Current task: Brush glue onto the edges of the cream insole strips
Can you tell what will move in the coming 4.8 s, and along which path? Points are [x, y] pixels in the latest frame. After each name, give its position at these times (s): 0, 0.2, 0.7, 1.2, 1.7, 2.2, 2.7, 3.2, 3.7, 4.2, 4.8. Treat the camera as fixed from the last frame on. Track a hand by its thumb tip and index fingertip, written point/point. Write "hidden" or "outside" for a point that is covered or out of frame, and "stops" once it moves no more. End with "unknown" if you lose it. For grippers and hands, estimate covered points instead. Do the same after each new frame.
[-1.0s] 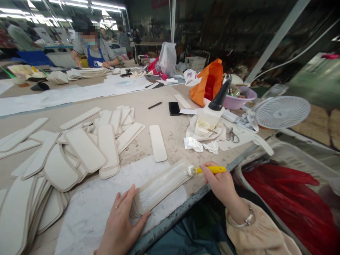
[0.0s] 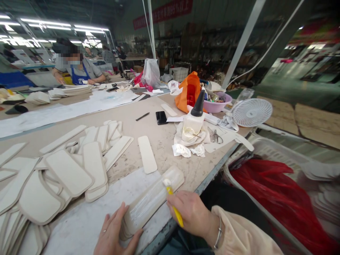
yellow glue brush: [173, 202] [183, 194] [184, 183] [209, 174] [213, 172] [211, 169] [204, 171] [200, 168] [188, 176] [182, 174] [182, 175]
cream insole strip: [147, 154] [147, 154] [147, 154] [147, 154] [148, 152] [146, 150] [142, 149] [163, 201] [158, 201] [156, 198] [157, 196]
right hand: [172, 205]/[169, 203] [180, 196]/[176, 193] [182, 188]/[179, 188] [206, 172]/[201, 170] [209, 171]/[205, 167] [208, 171]/[203, 167] [199, 172]/[195, 166] [193, 173]/[197, 169] [179, 180]/[185, 178] [173, 178]/[179, 177] [173, 178]/[179, 176]

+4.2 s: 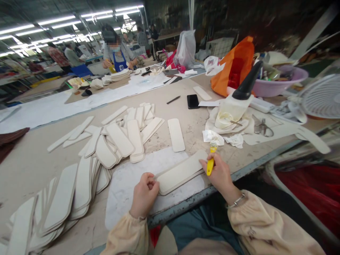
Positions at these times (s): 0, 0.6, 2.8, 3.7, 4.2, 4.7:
yellow glue brush: [211, 159] [211, 160] [227, 154] [260, 148] [270, 146] [268, 146]
beige insole strip: hidden hidden [182, 173] [204, 167] [213, 171] [214, 178]
cream insole strip: [182, 174] [183, 172] [188, 172] [215, 169] [226, 174] [227, 182]
left hand: [156, 183]/[154, 178] [159, 197]/[162, 188] [162, 178]/[159, 166] [226, 162]/[213, 164] [234, 167]/[227, 167] [234, 215]/[228, 209]
right hand: [202, 161]/[208, 161] [201, 161]/[208, 161] [213, 157]/[222, 157] [249, 145]/[257, 149] [259, 144]/[268, 147] [256, 146]/[266, 149]

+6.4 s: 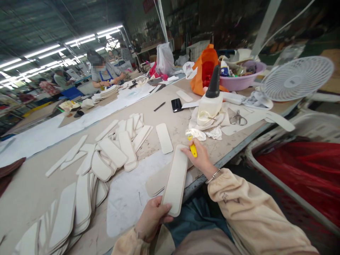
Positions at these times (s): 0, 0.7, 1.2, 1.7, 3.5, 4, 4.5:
yellow glue brush: [192, 146] [189, 148] [172, 178] [183, 149] [228, 143] [224, 144] [212, 147]
beige insole strip: [176, 180] [172, 179] [175, 177] [176, 180] [214, 182] [208, 182] [179, 182]
cream insole strip: [176, 180] [172, 179] [175, 177] [176, 180] [214, 182] [208, 182] [179, 182]
right hand: [182, 149]/[190, 148] [181, 150]/[187, 149] [169, 193]/[170, 185] [177, 156]/[180, 152] [214, 146]/[225, 144] [211, 146]/[223, 145] [201, 151]/[210, 148]

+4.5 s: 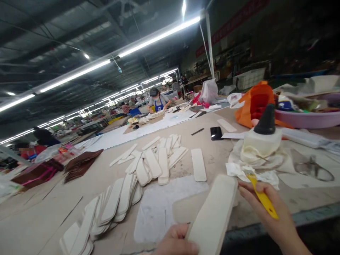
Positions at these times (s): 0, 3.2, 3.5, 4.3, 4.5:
yellow glue brush: [260, 194] hidden [254, 202] [243, 203] [218, 204]
beige insole strip: [214, 216] [175, 144] stops
cream insole strip: [214, 216] [175, 144] stops
cream insole strip: [198, 164] [199, 153] [199, 153] [196, 157] [196, 157]
left hand: [193, 241]/[198, 237] [200, 161]/[196, 161] [200, 161]/[197, 158] [174, 230]/[182, 225] [176, 228]/[183, 222]

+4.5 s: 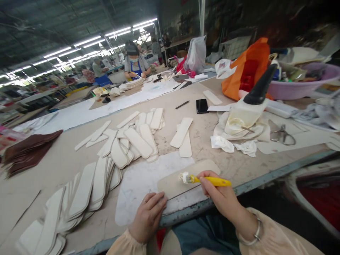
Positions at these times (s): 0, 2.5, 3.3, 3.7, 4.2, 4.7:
yellow glue brush: [206, 180] [246, 168] [218, 176] [200, 185] [209, 180] [229, 181]
right hand: [203, 178]/[200, 180] [231, 169]/[231, 169] [214, 173]/[213, 175] [197, 183]/[195, 184] [204, 177]/[202, 179] [223, 179]/[220, 176]

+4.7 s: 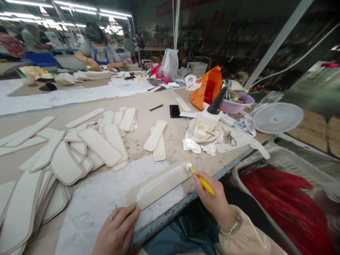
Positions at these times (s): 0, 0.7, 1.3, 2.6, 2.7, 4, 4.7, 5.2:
yellow glue brush: [200, 180] [181, 189] [181, 188] [190, 188] [185, 186] [168, 201] [168, 192] [203, 176]
right hand: [196, 179]/[193, 176] [177, 186]/[177, 193] [177, 184]/[177, 191] [184, 188]/[181, 190] [181, 186]/[178, 189] [162, 202]/[160, 207] [166, 191]/[163, 193] [199, 176]/[196, 174]

